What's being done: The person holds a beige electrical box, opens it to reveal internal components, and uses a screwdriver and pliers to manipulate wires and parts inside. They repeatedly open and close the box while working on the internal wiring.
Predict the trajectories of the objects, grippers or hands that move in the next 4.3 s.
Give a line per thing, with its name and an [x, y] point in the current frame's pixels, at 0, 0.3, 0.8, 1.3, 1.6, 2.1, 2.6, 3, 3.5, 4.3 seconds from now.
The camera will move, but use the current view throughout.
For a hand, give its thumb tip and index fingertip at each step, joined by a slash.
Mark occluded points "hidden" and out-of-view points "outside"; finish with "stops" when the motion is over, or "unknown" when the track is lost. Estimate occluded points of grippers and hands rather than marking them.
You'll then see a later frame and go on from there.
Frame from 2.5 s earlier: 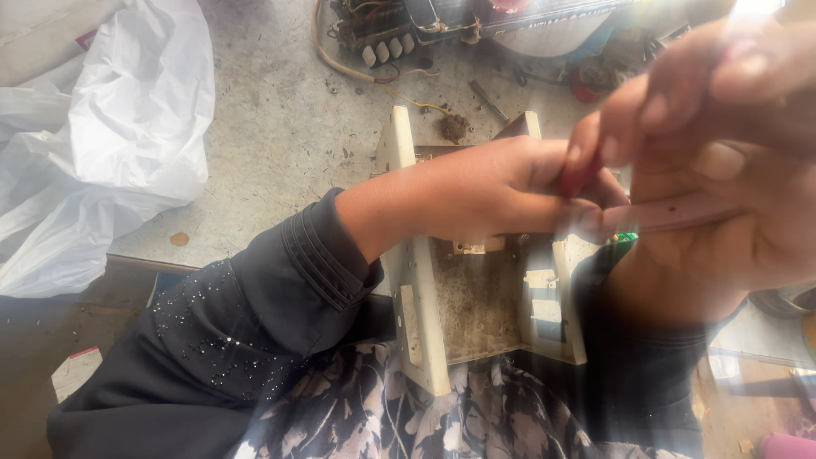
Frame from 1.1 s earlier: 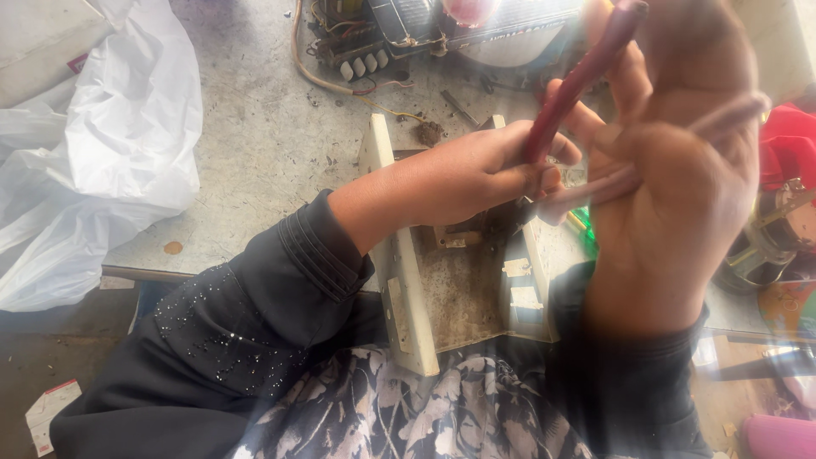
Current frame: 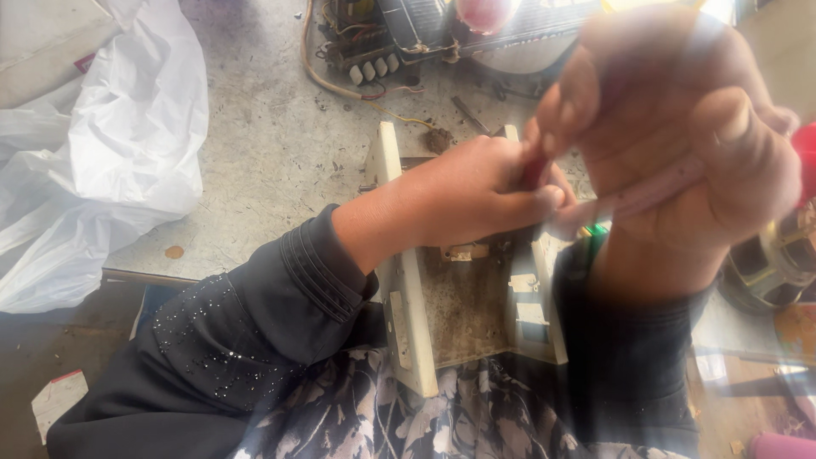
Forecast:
red-handled pliers: [557, 191] [564, 205] [563, 209] [568, 231] [550, 199] [580, 193] [613, 204] [633, 236] [618, 219] [612, 198]
left hand: [558, 197]/[559, 205] [566, 219]/[560, 227] [576, 247]/[571, 243] [560, 270]/[582, 209] [579, 257]/[582, 192] [579, 256]/[574, 189] [583, 256]/[612, 192] [583, 225]/[605, 207] [578, 220]/[601, 196] [586, 213]/[597, 198]
right hand: [724, 110]/[601, 86] [673, 163]/[647, 124] [721, 194]/[682, 204] [714, 192]/[706, 257] [652, 194]/[564, 145] [665, 116]/[694, 27] [807, 233]/outside outside [762, 241]/outside [610, 220]/[790, 128]

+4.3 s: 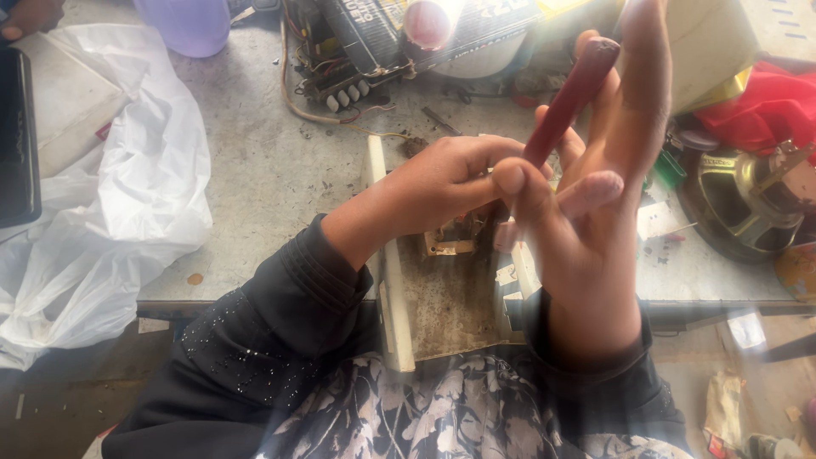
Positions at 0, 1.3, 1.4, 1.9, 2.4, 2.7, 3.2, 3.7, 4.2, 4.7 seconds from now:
red-handled pliers: [538, 166] [565, 172] [567, 172] [535, 166] [546, 165] [552, 179] [550, 195] [576, 184] [572, 194] [559, 185]
open beige electrical box with transformer: [446, 249] [446, 249] [446, 249] [446, 249] [446, 249] [446, 249] [446, 249] [446, 249] [462, 256] [459, 253]
left hand: [528, 184]/[541, 170] [513, 194]/[524, 190] [510, 195]/[527, 184] [508, 187]/[521, 171] [512, 180]/[526, 156] [459, 144]/[516, 125] [598, 97]/[647, 36] [653, 56]/[696, 100] [687, 111]/[742, 113] [634, 69]/[676, 111]
right hand: [523, 182]/[644, 81] [525, 166]/[611, 80] [528, 173]/[604, 86] [475, 171]/[616, 81] [477, 218]/[648, 79] [509, 215]/[680, 108] [594, 170]/[703, 108] [574, 180]/[630, 122] [576, 189]/[610, 156] [573, 187]/[626, 137]

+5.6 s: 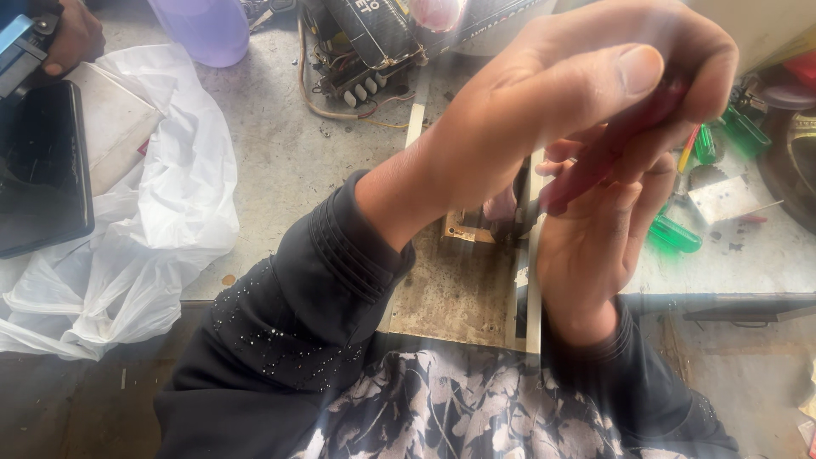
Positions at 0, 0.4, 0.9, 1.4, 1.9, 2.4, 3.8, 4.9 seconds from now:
red-handled pliers: [546, 198] [562, 203] [591, 233] [560, 228] [534, 223] hidden hidden hidden
open beige electrical box with transformer: [467, 229] [468, 232] [474, 245] [479, 233] [462, 242] [460, 251] [439, 239] [455, 229]
left hand: [654, 74]/[684, 122] [660, 115]/[696, 145] [646, 138]/[721, 134] [612, 95]/[651, 80] [555, 85]/[571, 131] [583, 158]/[521, 98] [616, 152]/[631, 138] [581, 107]/[632, 24]
right hand: [639, 193]/[636, 141] [644, 194]/[654, 140] [653, 208]/[635, 165] [639, 190]/[620, 161] [609, 194]/[597, 163] [498, 239]/[552, 171] [600, 93]/[708, 4] [613, 108]/[689, 45]

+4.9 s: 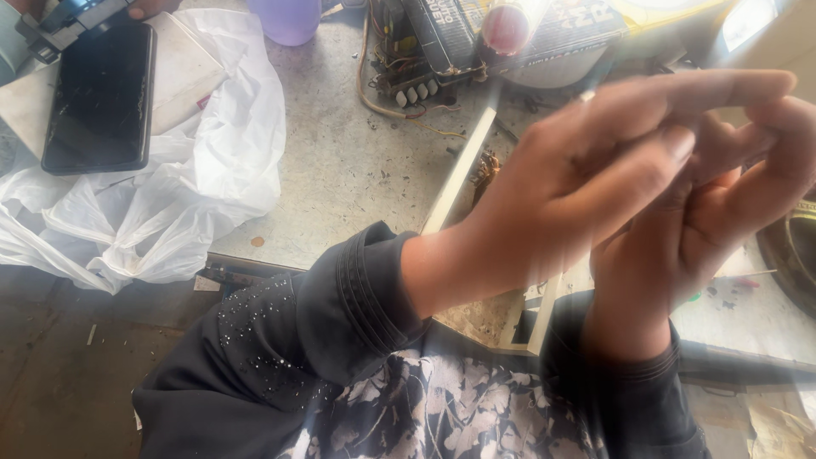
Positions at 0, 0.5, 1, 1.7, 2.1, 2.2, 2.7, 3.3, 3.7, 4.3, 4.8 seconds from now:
red-handled pliers: hidden hidden hidden hidden hidden hidden [666, 113] [614, 148] hidden hidden hidden
left hand: [659, 149]/[713, 91] [753, 173]/[786, 89] [742, 197]/[776, 137] outside outside outside [600, 96]/[689, 39] [636, 157]/[676, 133] [717, 232]/[754, 106] [691, 174]/[768, 72] [712, 205]/[747, 102]
right hand: [673, 158]/[749, 119] [631, 139]/[673, 107] [637, 145]/[671, 127] [673, 148]/[695, 109] [669, 178]/[733, 138] [668, 178]/[735, 137] [615, 147]/[648, 107] [619, 141]/[654, 106] [618, 158]/[654, 130] [621, 166]/[650, 137] [595, 169]/[630, 148]

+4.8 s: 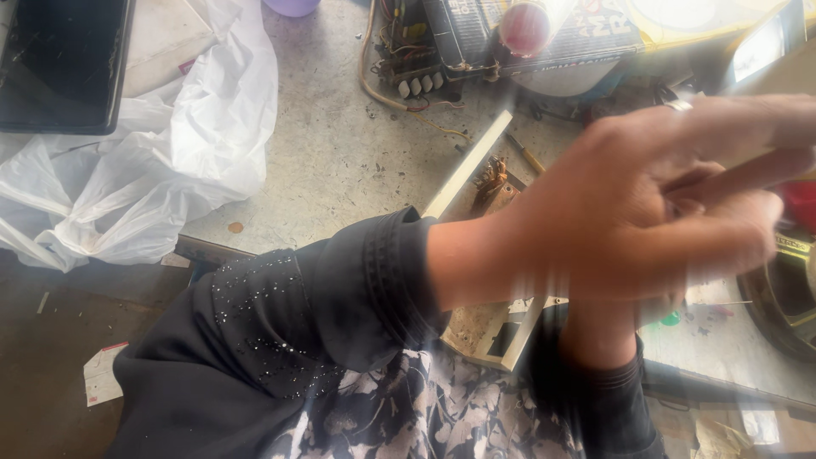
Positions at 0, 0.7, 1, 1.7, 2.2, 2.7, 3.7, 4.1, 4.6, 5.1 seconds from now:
left hand: [745, 230]/[795, 130] outside outside outside [788, 224]/outside [777, 173]/outside [761, 137]/outside [764, 132]/outside [688, 41]/[709, 39] [681, 42]/[717, 24]
right hand: [603, 180]/[640, 163] [647, 203]/[672, 165] [657, 214]/[677, 174] [655, 207]/[668, 161] [624, 169]/[628, 119] [683, 214]/[671, 164] [670, 197]/[761, 157] [658, 179]/[738, 144] [632, 153]/[709, 92] [631, 147]/[712, 82]

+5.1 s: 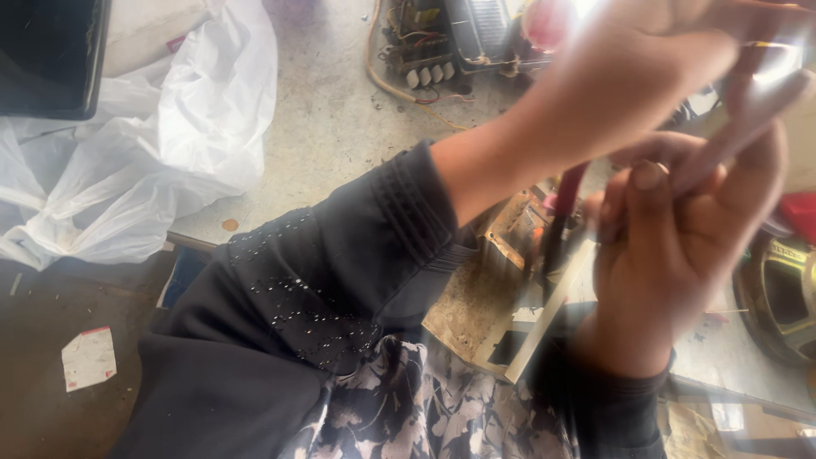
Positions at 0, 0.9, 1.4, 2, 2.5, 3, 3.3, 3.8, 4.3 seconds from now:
red-handled pliers: [599, 189] [629, 221] [629, 224] hidden hidden [744, 164] [673, 121] outside outside
open beige electrical box with transformer: [510, 255] [519, 259] [531, 257] [517, 251] [522, 254] [516, 265] [529, 285] [612, 337] [501, 256]
left hand: [723, 53]/[763, 36] [780, 158]/[806, 153] [801, 185]/[812, 196] [737, 246]/[807, 249] outside [781, 160]/outside [737, 121]/[763, 62] outside/[802, 403] [493, 361]/[541, 305]
right hand: [665, 163]/[761, 100] [708, 235]/[806, 211] [712, 192]/[732, 174] [701, 222]/[693, 222] [704, 223]/[707, 209] [659, 145]/[695, 140] [628, 188]/[675, 118] outside outside

